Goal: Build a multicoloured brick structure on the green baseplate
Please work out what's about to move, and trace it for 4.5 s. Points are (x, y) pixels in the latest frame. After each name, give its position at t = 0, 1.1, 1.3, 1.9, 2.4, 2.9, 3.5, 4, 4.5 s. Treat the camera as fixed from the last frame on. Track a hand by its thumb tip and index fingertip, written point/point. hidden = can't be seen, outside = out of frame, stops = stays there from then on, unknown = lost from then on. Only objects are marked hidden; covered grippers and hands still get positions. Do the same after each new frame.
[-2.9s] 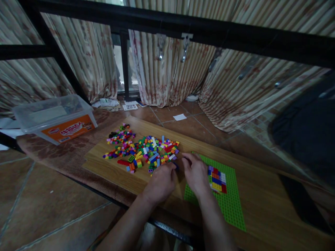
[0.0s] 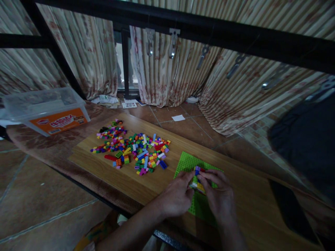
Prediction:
dark blue brick: (163, 165) (163, 165) (163, 165) (163, 165) (163, 165) (166, 164) (170, 164) (166, 163) (168, 170)
left hand: (193, 191)/(199, 173) (194, 196)/(195, 174) (195, 197)/(195, 174) (165, 155)/(168, 153) (159, 154)/(159, 151) (159, 154)/(159, 150) (170, 164)/(171, 162) (170, 165)/(176, 165) (138, 148)/(139, 144)
right hand: (200, 176)/(199, 175) (199, 169)/(199, 169) (198, 170)/(199, 170) (174, 170)/(173, 165) (163, 168)/(162, 162) (167, 167)/(165, 164) (171, 169)/(169, 162) (169, 170)/(169, 162) (167, 171)/(167, 167)

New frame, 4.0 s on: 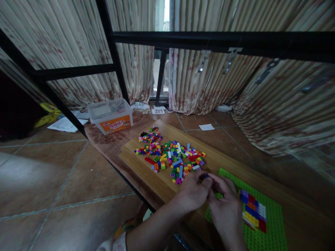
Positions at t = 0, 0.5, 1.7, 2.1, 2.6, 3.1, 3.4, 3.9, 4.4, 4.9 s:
dark blue brick: (205, 176) (204, 183) hidden (195, 175) stops
small light blue brick: hidden hidden (230, 182) (288, 206) (264, 201) (258, 199) (258, 201) stops
left hand: (211, 180)/(217, 181) (175, 155)/(176, 151) (230, 187)/(231, 184) (232, 198)/(229, 185) (245, 211)/(244, 193) (246, 214)/(248, 196) (245, 216)/(246, 195) (247, 223)/(244, 199) (240, 222)/(240, 208) (216, 206)/(227, 196)
right hand: (209, 185)/(208, 175) (204, 184)/(203, 180) (226, 187)/(223, 178) (283, 207)/(276, 201) (259, 201)/(254, 195) (257, 201)/(251, 195) (255, 198)/(250, 194) (269, 205)/(265, 198) (278, 199)/(273, 195) (215, 178)/(207, 174)

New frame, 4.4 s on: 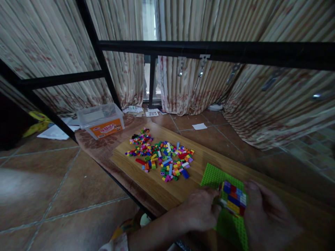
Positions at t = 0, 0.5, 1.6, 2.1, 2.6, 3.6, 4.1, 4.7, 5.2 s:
small orange brick: hidden hidden hidden hidden hidden (252, 193) (244, 192) stops
left hand: (222, 210)/(223, 198) (201, 199)/(212, 189) (189, 184)/(190, 189) (188, 183)/(188, 189) (187, 182)/(187, 190) (198, 184)/(200, 188) (202, 188)/(205, 189) stops
right hand: (251, 186)/(249, 183) (199, 173)/(193, 169) (191, 161)/(188, 156) (191, 161)/(186, 156) (187, 162)/(184, 160) (255, 196)/(251, 191) (246, 194)/(240, 189) stops

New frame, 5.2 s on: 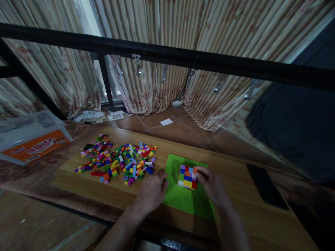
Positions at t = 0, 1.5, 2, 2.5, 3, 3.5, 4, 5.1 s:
lime green brick: hidden hidden hidden hidden hidden hidden (138, 170) (182, 180)
left hand: (165, 181)/(169, 180) (135, 165)/(142, 165) (116, 161)/(121, 159) (93, 172)/(96, 176) (102, 174)/(109, 176) (107, 171)/(108, 170) (136, 171)/(134, 176) (181, 175)/(178, 189)
right hand: (195, 173)/(192, 170) (155, 172)/(152, 170) (152, 164)/(150, 163) (150, 164)/(152, 166) (151, 164)/(153, 165) (149, 165)/(148, 164) (141, 175)/(135, 164) (183, 184)/(181, 178)

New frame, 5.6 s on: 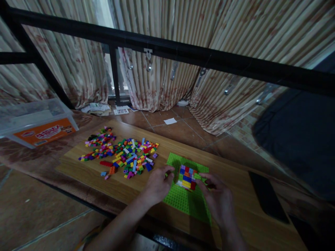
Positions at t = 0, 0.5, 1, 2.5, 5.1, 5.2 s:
lime green brick: (197, 176) (187, 173) stops
left hand: (173, 174)/(177, 172) (176, 183)/(181, 172) (178, 184)/(181, 172) (178, 188)/(180, 171) (127, 160)/(135, 161) (129, 160)/(136, 161)
right hand: (197, 179)/(197, 176) (189, 175)/(188, 171) (194, 172)/(197, 166) (188, 170)/(186, 167) (132, 160)/(133, 152) (139, 159)/(140, 152)

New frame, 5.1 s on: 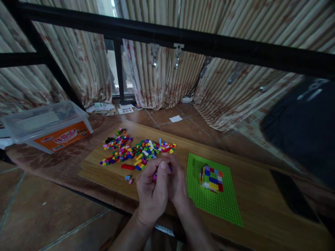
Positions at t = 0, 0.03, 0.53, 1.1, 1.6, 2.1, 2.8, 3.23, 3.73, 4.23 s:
small orange brick: hidden hidden (235, 176) (220, 176) stops
left hand: (165, 166)/(171, 165) (166, 165)/(171, 165) (195, 171)/(196, 174) (203, 176)/(204, 177) (205, 177)/(206, 178) (204, 177)/(207, 180) (202, 179)/(205, 181) (200, 180)/(204, 182) (200, 189)/(201, 174) (210, 196)/(207, 175)
right hand: (161, 164)/(159, 155) (168, 163)/(166, 154) (238, 174)/(237, 172) (224, 175)/(221, 176) (235, 171)/(227, 174) (218, 169)/(215, 168) (227, 168)/(215, 170) (239, 170)/(226, 171) (237, 168)/(227, 170) unknown

